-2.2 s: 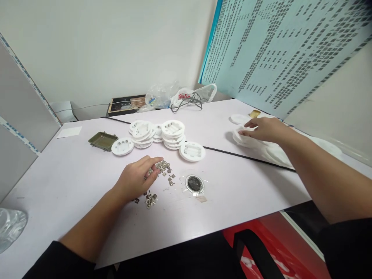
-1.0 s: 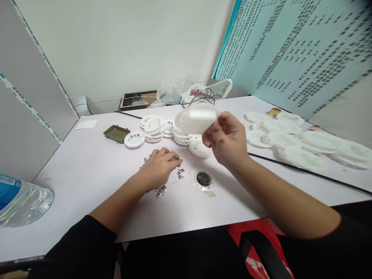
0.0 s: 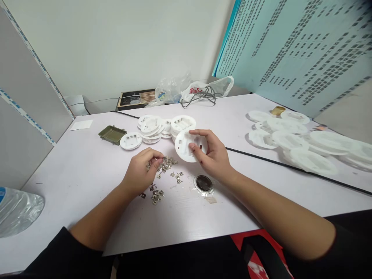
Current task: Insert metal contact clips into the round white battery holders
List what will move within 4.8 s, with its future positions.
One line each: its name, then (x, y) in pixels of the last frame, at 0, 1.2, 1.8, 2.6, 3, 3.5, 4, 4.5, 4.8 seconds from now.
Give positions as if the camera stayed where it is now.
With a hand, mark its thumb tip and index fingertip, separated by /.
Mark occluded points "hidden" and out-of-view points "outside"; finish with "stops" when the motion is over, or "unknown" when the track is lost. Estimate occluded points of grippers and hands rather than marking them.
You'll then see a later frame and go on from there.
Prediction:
round white battery holder: (191, 145) (180, 151) (174, 155) (174, 159) (176, 156) (177, 158) (176, 158) (174, 164) (174, 160)
left hand: (161, 158)/(165, 159) (164, 159)/(163, 155) (164, 161)/(161, 156) (167, 162)/(159, 158) (168, 161)/(160, 153) (168, 161)/(160, 158) (168, 162)/(161, 160) (170, 164)/(159, 164) (171, 161)/(160, 158)
right hand: (189, 144)/(188, 134) (183, 148)/(185, 139) (179, 160)/(179, 146) (180, 165)/(179, 148) (185, 161)/(181, 145) (186, 161)/(181, 145) (186, 161)/(181, 146) (183, 167)/(176, 151) (177, 183)/(173, 144)

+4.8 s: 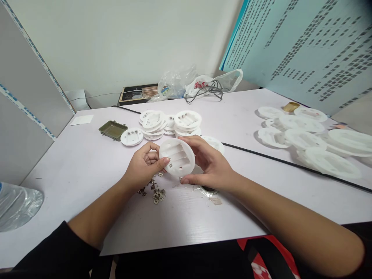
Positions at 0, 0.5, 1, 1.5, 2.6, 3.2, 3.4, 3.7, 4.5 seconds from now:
round white battery holder: (177, 158) (182, 157) (181, 157) (178, 156) (180, 160) (183, 159) (183, 157) (182, 159) (176, 166)
left hand: (173, 158)/(162, 155) (173, 170)/(174, 162) (171, 166)/(173, 165) (179, 176)/(169, 168) (175, 175)/(175, 174) (177, 180)/(178, 165) (175, 176)/(175, 167) (175, 177)/(179, 164) (168, 168)/(169, 169)
right hand: (179, 182)/(177, 141) (179, 184)/(180, 138) (176, 169)/(179, 148) (173, 165)/(199, 161) (176, 169)/(189, 160) (182, 165)/(179, 143) (182, 165)/(180, 139) (182, 165)/(178, 142) (181, 170)/(170, 162)

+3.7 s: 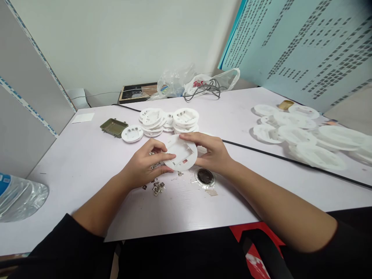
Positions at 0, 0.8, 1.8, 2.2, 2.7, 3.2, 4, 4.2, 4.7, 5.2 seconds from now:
round white battery holder: (180, 153) (175, 160) (176, 153) (177, 153) (177, 153) (176, 153) (176, 170) (174, 165) (173, 149) (175, 149)
left hand: (173, 170)/(177, 158) (167, 162)/(168, 163) (169, 158)/(163, 145) (167, 158)/(165, 148) (167, 158)/(166, 148) (168, 154)/(167, 157) (170, 162)/(165, 159) (164, 148)/(160, 152) (157, 141)/(152, 141) (160, 141)/(155, 143)
right hand: (180, 159)/(176, 137) (179, 163)/(169, 156) (177, 157)/(199, 161) (177, 157)/(199, 161) (178, 157)/(199, 160) (178, 157)/(196, 159) (179, 172)/(180, 165) (180, 168)/(176, 159) (183, 153)/(176, 146) (179, 160)/(175, 141)

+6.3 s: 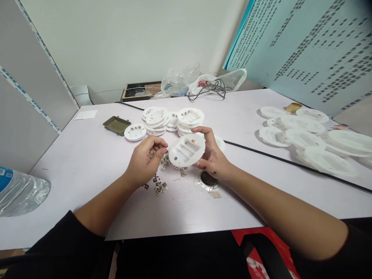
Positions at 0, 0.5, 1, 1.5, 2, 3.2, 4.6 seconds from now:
round white battery holder: (187, 150) (184, 151) (181, 155) (182, 157) (181, 157) (177, 143) (180, 147)
small metal contact clip: (167, 149) (173, 151) (172, 154) (173, 153) (172, 155) hidden hidden
left hand: (165, 149)/(166, 147) (172, 154)/(171, 150) (173, 156)/(169, 152) (173, 155)/(174, 153) (174, 155)/(169, 143) (168, 144)/(165, 155) (177, 156)/(171, 161)
right hand: (190, 162)/(190, 131) (194, 154)/(183, 142) (188, 164)/(178, 145) (190, 165)/(179, 147) (193, 164)/(179, 149) (189, 141)/(189, 156) (178, 156)/(189, 151)

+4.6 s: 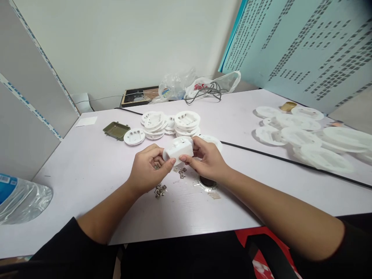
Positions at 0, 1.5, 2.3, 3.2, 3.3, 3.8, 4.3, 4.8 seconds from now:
round white battery holder: (178, 150) (191, 145) (184, 151) (178, 167) (177, 167) (180, 163) (178, 169) (179, 178)
small metal contact clip: hidden (182, 146) (175, 152) (174, 167) (173, 167) (173, 167) (171, 172) (175, 184)
small metal contact clip: hidden hidden (163, 150) (169, 158) (169, 158) (169, 158) (168, 163) hidden
left hand: (174, 160)/(169, 165) (164, 172)/(162, 175) (162, 149)/(160, 154) (167, 158)/(164, 163) (167, 158)/(164, 163) (172, 157)/(166, 155) (171, 166)/(163, 165) (171, 177)/(175, 169)
right hand: (175, 159)/(187, 154) (188, 156)/(189, 135) (181, 171)/(183, 142) (177, 184)/(171, 161) (177, 184)/(172, 162) (183, 186)/(179, 152) (183, 191)/(175, 159) (187, 198)/(172, 170)

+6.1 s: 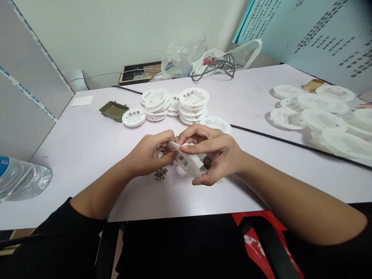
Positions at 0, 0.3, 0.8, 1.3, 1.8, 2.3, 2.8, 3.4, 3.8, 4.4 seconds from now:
round white battery holder: (187, 160) (184, 157) (189, 137) (186, 136) (183, 135) (183, 135) (183, 134) (186, 139) (188, 131) (188, 124)
small metal contact clip: (183, 160) (182, 159) (185, 147) hidden hidden hidden hidden hidden (179, 131) hidden
left hand: (178, 155)/(168, 153) (179, 151)/(170, 152) (164, 139)/(175, 136) (164, 139)/(173, 141) (173, 136)/(171, 147) (178, 144)/(173, 150) (175, 149)/(171, 149) (170, 142)/(178, 135) (165, 139)/(167, 138) (165, 153)/(167, 153)
right hand: (191, 187)/(179, 150) (191, 183)/(178, 143) (195, 162)/(192, 114) (200, 147)/(187, 115) (180, 145)/(192, 146) (181, 144)/(195, 146) (180, 145)/(200, 147) (208, 115)/(189, 134) (189, 125)/(188, 117) (194, 131)/(185, 112)

